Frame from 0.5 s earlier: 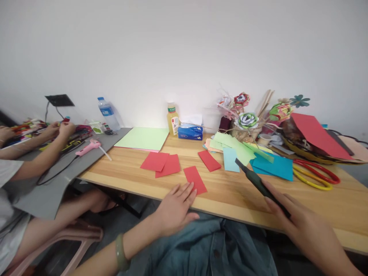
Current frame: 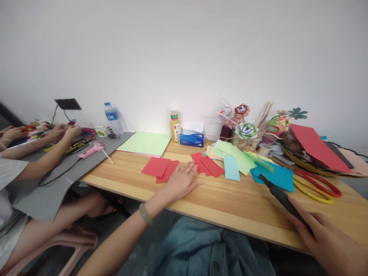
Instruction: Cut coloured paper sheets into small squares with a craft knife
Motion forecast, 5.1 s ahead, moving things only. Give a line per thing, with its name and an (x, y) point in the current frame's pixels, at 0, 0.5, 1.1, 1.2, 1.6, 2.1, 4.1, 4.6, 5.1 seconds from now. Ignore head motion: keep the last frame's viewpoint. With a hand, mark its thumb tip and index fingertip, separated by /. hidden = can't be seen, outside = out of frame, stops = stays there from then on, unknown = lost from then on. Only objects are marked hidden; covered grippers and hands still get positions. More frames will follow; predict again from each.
dark green craft knife: (274, 198) (286, 199) (307, 219) stops
red paper square: (168, 172) (193, 186) (218, 205) (219, 201) (222, 194) (220, 190) hidden (218, 189) (219, 189)
left hand: (199, 180)/(196, 166) (201, 214)/(201, 193) (203, 220)/(208, 209) (206, 215)/(209, 211) (206, 197)/(205, 191) (206, 195)/(204, 202) unknown

